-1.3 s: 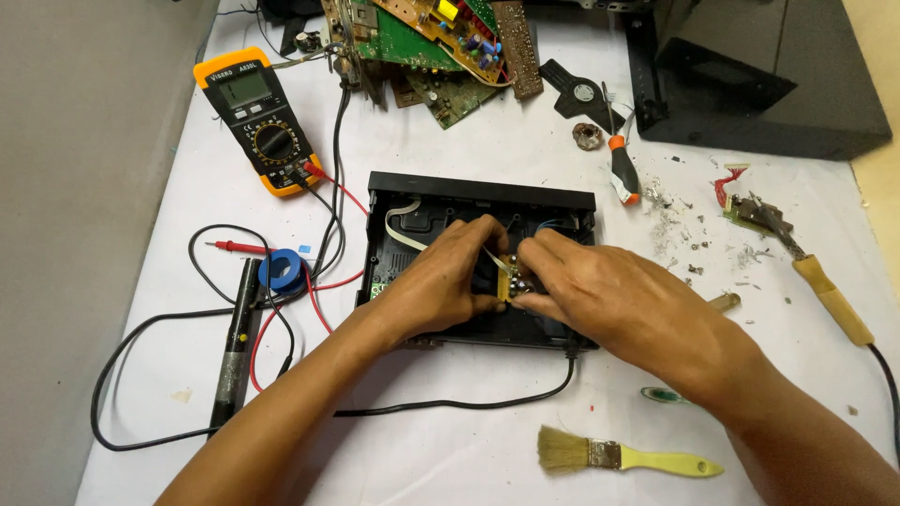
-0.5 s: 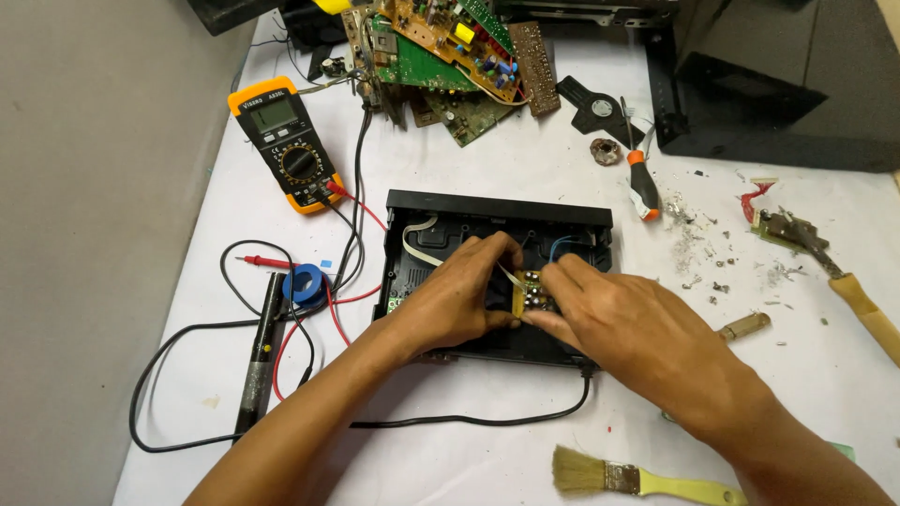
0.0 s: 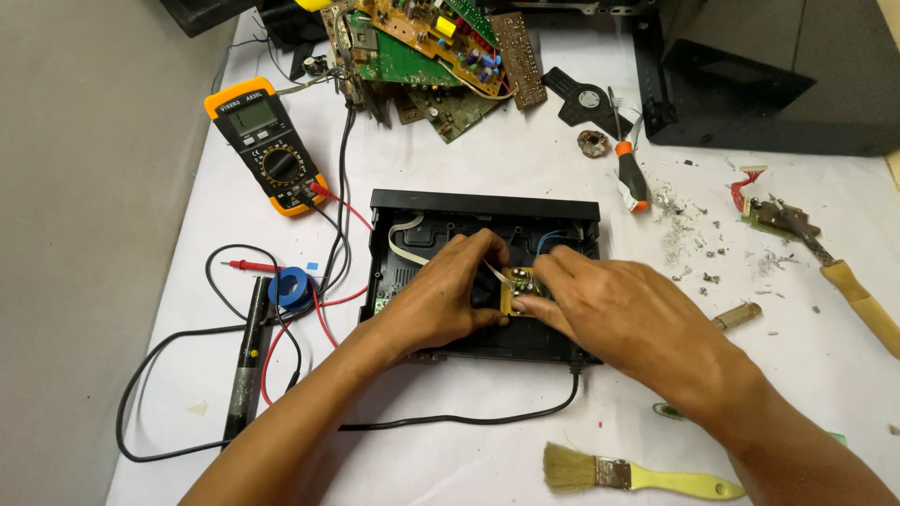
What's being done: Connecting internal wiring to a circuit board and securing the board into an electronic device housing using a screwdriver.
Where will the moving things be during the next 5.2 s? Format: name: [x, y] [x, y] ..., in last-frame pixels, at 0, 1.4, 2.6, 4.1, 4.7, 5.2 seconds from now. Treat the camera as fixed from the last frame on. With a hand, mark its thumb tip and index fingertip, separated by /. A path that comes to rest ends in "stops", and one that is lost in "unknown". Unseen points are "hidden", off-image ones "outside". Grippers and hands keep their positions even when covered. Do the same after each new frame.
small yellow circuit board: [526, 291] [518, 294] [520, 297] [548, 295] stops
black-handled screwdriver: hidden hidden hidden [737, 248] [765, 244] [633, 273]
left hand: [504, 326]/[500, 269] [503, 327]/[501, 270] [506, 322]/[512, 269] [507, 325]/[514, 276] [504, 324]/[513, 275] [503, 325]/[513, 253]
right hand: [520, 308]/[553, 287] [521, 321]/[545, 299] [515, 330]/[537, 303] [729, 251]/[733, 248] [721, 249]/[701, 248] [582, 287]/[579, 273]

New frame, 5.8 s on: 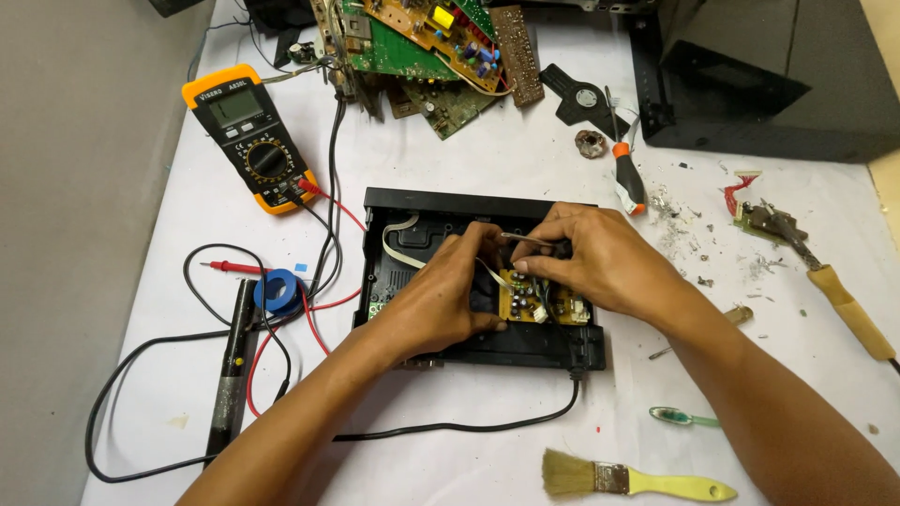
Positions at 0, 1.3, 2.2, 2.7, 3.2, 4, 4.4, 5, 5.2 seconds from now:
black-handled screwdriver: [551, 246] [535, 243] [580, 237] [570, 249] [563, 250] [548, 255] [544, 251] stops
right hand: [523, 264]/[519, 257] [524, 272]/[516, 254] [573, 256]/[555, 222] [559, 270]/[555, 242] [551, 271]/[546, 248] [549, 275]/[537, 263] [537, 274]/[531, 248] stops

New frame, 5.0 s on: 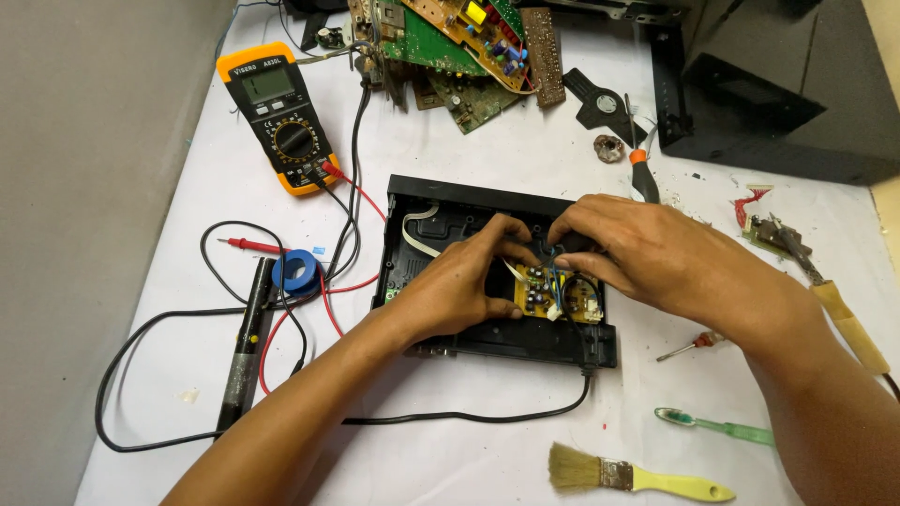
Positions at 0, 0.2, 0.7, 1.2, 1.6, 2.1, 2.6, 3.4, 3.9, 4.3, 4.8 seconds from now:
black-handled screwdriver: [570, 245] [568, 245] [571, 243] [567, 248] [572, 244] [570, 241] [554, 250] [557, 247] [544, 240] [547, 242] [552, 246]
left hand: [516, 321]/[526, 243] [517, 321]/[524, 242] [515, 321]/[525, 243] [517, 321]/[525, 242] [517, 322]/[524, 242] [516, 321]/[524, 241] [514, 320]/[524, 248] [477, 263]/[464, 258] [453, 268]/[457, 263] [522, 302]/[529, 255] [513, 318]/[531, 254]
right hand: [561, 266]/[555, 240] [563, 265]/[553, 242] [567, 263]/[558, 240] [565, 266]/[558, 247] [571, 261]/[561, 242] [560, 263]/[556, 236] [554, 284]/[561, 261] [546, 275]/[554, 234] [534, 254]/[564, 244] [588, 265]/[556, 270] [547, 283]/[561, 269]

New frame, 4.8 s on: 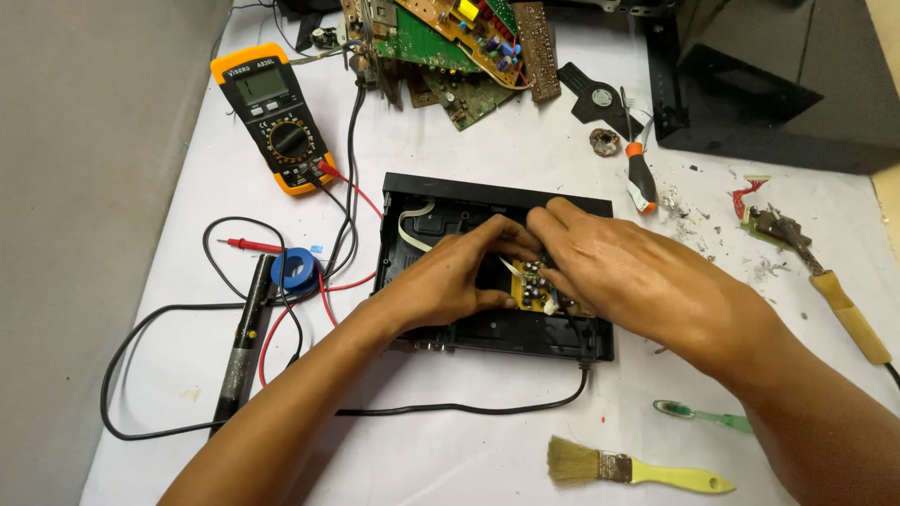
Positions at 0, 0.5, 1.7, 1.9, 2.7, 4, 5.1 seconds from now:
right hand: [544, 275]/[557, 261] [545, 270]/[565, 240] [529, 235]/[595, 244] [547, 271]/[557, 243] [533, 251]/[561, 233] [545, 256]/[559, 237] [527, 256]/[572, 228]

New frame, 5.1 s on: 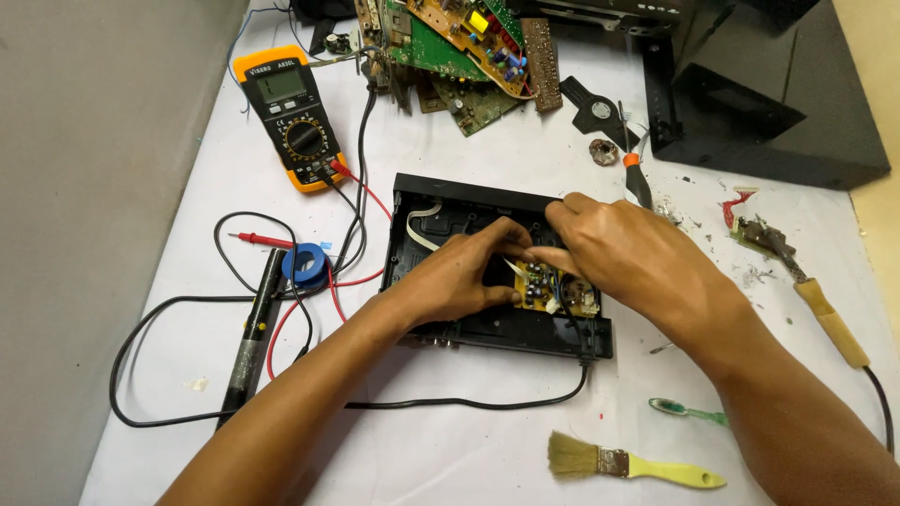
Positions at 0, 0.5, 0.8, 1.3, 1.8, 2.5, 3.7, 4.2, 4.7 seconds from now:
black device housing: [496, 266] [496, 266] [496, 266] [496, 266] [496, 266] [496, 266] [494, 269] [499, 265] [522, 269]
small yellow circuit board: [557, 290] [556, 290] [556, 294] [553, 292] [553, 294] [549, 296] [615, 277] stops
black-handled screwdriver: [554, 239] [551, 241] [548, 247] [551, 245] [549, 241] [553, 249] [644, 357] [678, 339] [688, 330]
left hand: [516, 301]/[525, 248] [517, 303]/[524, 249] [517, 300]/[524, 250] [517, 302]/[531, 244] [517, 301]/[532, 245] [516, 301]/[530, 248] [432, 196]/[433, 191] [401, 203]/[418, 201] [410, 219]/[414, 229]
right hand: [530, 256]/[574, 230] [533, 264]/[567, 237] [538, 273]/[559, 248] [549, 271]/[551, 238] [535, 265]/[551, 233] [547, 271]/[551, 245] [620, 367]/[620, 339] [642, 333]/[647, 327] [655, 319]/[671, 310]

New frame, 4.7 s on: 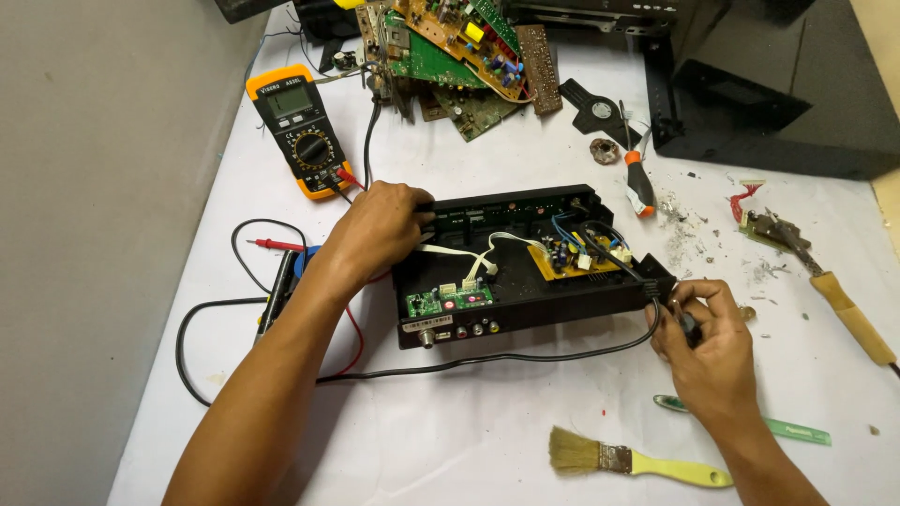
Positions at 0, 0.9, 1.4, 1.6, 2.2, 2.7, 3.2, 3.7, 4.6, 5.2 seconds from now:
black device housing: [523, 267] [494, 272] [505, 260] [508, 258] [516, 242] [515, 246] [506, 259] [501, 262] stops
small yellow circuit board: [579, 256] [579, 256] [579, 256] [579, 256] [579, 256] [579, 256] [579, 256] [579, 256] [564, 280] [561, 279]
black-handled screwdriver: [686, 323] [692, 320] [742, 306] [688, 314] [652, 330] [643, 346] [661, 371] [658, 387] stops
left hand: [412, 221]/[416, 231] [401, 238]/[408, 215] [420, 218]/[411, 210] [422, 213]/[413, 206] [428, 180]/[447, 150] [433, 174]/[452, 151] [430, 190]/[450, 174] [431, 209]/[442, 183] [533, 269]/[558, 255] [544, 239]/[558, 236]
right hand: [656, 314]/[671, 304] [657, 321]/[651, 306] [714, 303]/[713, 301] [671, 314]/[659, 307] [617, 323]/[616, 304] [607, 347]/[609, 323] [628, 391]/[643, 379] [613, 339]/[622, 310] [567, 285]/[584, 269] [572, 261]/[576, 251]

